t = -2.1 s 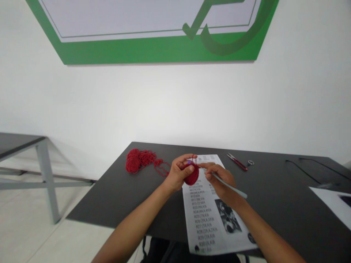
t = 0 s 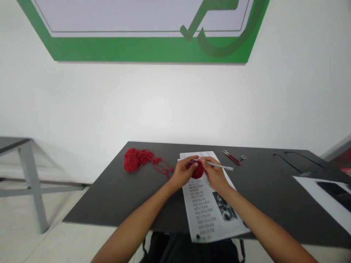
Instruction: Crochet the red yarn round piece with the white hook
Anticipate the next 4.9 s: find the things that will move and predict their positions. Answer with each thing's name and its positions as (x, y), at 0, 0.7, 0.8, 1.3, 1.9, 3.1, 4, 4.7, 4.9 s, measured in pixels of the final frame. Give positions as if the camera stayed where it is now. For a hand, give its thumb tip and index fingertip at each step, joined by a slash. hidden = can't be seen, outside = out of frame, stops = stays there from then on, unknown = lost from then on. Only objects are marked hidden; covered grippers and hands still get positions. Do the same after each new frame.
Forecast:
red crocheted round piece: (197, 169) (198, 169) (198, 169) (198, 168) (198, 170) (205, 172) stops
white crochet hook: (216, 164) (215, 167) (216, 167) (217, 168) (218, 168) (219, 162) (226, 168) (226, 173) (226, 173)
left hand: (200, 164)/(199, 157) (200, 164)/(198, 156) (201, 164)/(198, 155) (200, 164)/(197, 159) (199, 163)/(196, 161) (205, 170)/(197, 159) (200, 167)/(198, 168) stops
right hand: (201, 160)/(200, 160) (200, 161)/(200, 161) (201, 161)/(200, 161) (201, 162)/(201, 161) (201, 161)/(200, 161) (202, 160)/(202, 160) (206, 164)/(204, 164) stops

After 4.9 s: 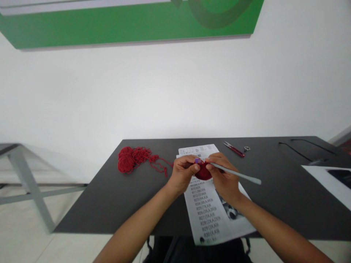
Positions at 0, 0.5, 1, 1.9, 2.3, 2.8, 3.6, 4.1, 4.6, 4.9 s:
white crochet hook: (230, 172) (230, 171) (223, 171) (220, 173) (220, 171) (219, 172) (220, 176) (223, 174) (221, 173) (221, 172)
left hand: (201, 168)/(197, 165) (199, 166)/(196, 163) (192, 159)/(195, 150) (196, 160)/(196, 151) (200, 164)/(197, 148) (202, 166)/(197, 147) (202, 167)/(197, 149) (202, 168)/(198, 149) (195, 159)/(193, 148) (196, 157)/(194, 148)

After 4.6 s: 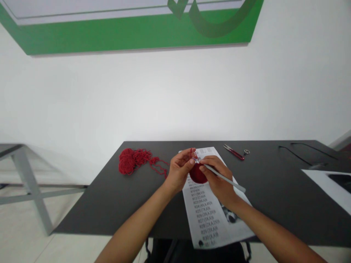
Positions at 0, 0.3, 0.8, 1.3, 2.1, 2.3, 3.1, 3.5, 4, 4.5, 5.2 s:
red crocheted round piece: (199, 173) (198, 173) (198, 173) (199, 172) (199, 172) (200, 172) (198, 171) (198, 170) (200, 170) (199, 165) (201, 168)
white crochet hook: (220, 175) (219, 174) (218, 174) (219, 177) (218, 171) (219, 171) (215, 174) (215, 173) (217, 174) (215, 176) (220, 166)
left hand: (195, 161)/(193, 150) (195, 159)/(194, 150) (195, 159)/(194, 152) (196, 162)/(195, 153) (198, 163)/(194, 158) (197, 163)/(195, 160) (198, 159)/(197, 161) (198, 160)/(199, 161) (199, 164)/(198, 161) (197, 164)/(198, 166) (192, 157)/(190, 160)

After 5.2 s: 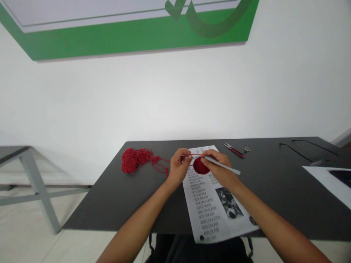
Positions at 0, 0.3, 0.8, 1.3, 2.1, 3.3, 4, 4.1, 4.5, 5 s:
red crocheted round piece: (201, 166) (201, 168) (200, 166) (203, 168) (203, 169) (198, 166) (200, 166) (199, 167) (193, 163) (189, 161)
white crochet hook: (219, 164) (218, 162) (218, 172) (225, 159) (229, 160) (219, 179) (213, 180) (212, 179) (223, 173) (216, 172)
left hand: (192, 155)/(191, 158) (188, 152)/(192, 157) (197, 159)/(194, 144) (198, 161)/(194, 144) (200, 163)/(195, 142) (197, 163)/(195, 147) (200, 162)/(193, 144) (200, 163)/(190, 143) (195, 160)/(185, 141) (188, 157)/(186, 143)
right hand: (201, 158)/(201, 157) (199, 160)/(200, 158) (202, 161)/(201, 159) (206, 157)/(204, 157) (209, 159)/(205, 161) (202, 167)/(198, 167) (202, 166)/(196, 163) (202, 165)/(196, 162) (203, 165)/(199, 163) (201, 163)/(198, 160)

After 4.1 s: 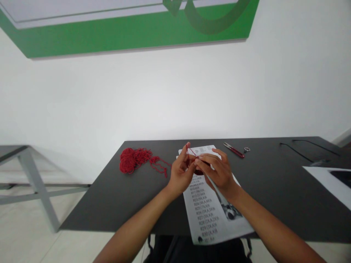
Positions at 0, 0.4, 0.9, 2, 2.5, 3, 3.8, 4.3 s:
red crocheted round piece: (197, 167) (191, 163) (188, 161) (185, 161) (183, 161) (182, 160) (190, 162) (192, 162)
white crochet hook: (211, 180) (222, 175) (215, 172) (217, 162) (217, 173) (216, 176) (219, 161) (219, 164)
left hand: (198, 164)/(189, 143) (194, 161)/(184, 141) (187, 157)/(184, 143) (192, 157)/(190, 143) (193, 159)/(193, 147) (189, 157)/(192, 147) (200, 164)/(196, 148) (201, 168)/(194, 146)
right hand: (201, 166)/(195, 163) (202, 165)/(197, 163) (200, 164)/(196, 160) (206, 156)/(204, 162) (202, 166)/(200, 166) (201, 171)/(200, 170) (211, 156)/(208, 159) (206, 158)/(201, 159)

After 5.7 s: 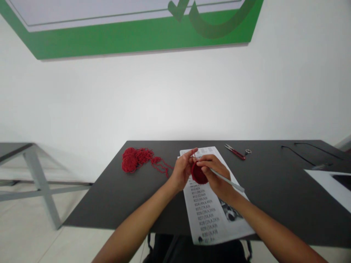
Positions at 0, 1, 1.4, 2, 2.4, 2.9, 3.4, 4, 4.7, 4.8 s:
red crocheted round piece: (200, 172) (193, 171) (192, 172) (189, 172) (190, 171) (183, 169) (182, 168) (182, 172) (197, 170) (198, 170)
white crochet hook: (219, 175) (221, 172) (217, 167) (220, 174) (215, 167) (217, 180) (216, 184) (215, 167) (215, 174) (213, 173)
left hand: (187, 157)/(199, 151) (198, 168)/(188, 139) (197, 166)/(189, 138) (190, 161)/(190, 141) (195, 164)/(191, 141) (189, 159)/(191, 143) (191, 160)/(193, 145) (190, 161)/(196, 148) (198, 163)/(195, 145) (197, 163)/(194, 144)
right hand: (203, 167)/(195, 165) (208, 167)/(202, 167) (211, 160)/(205, 164) (208, 168)/(203, 168) (211, 159)/(206, 163) (202, 172)/(198, 172) (199, 175)/(194, 176) (210, 161)/(204, 167) (200, 164)/(195, 163) (200, 164)/(195, 163)

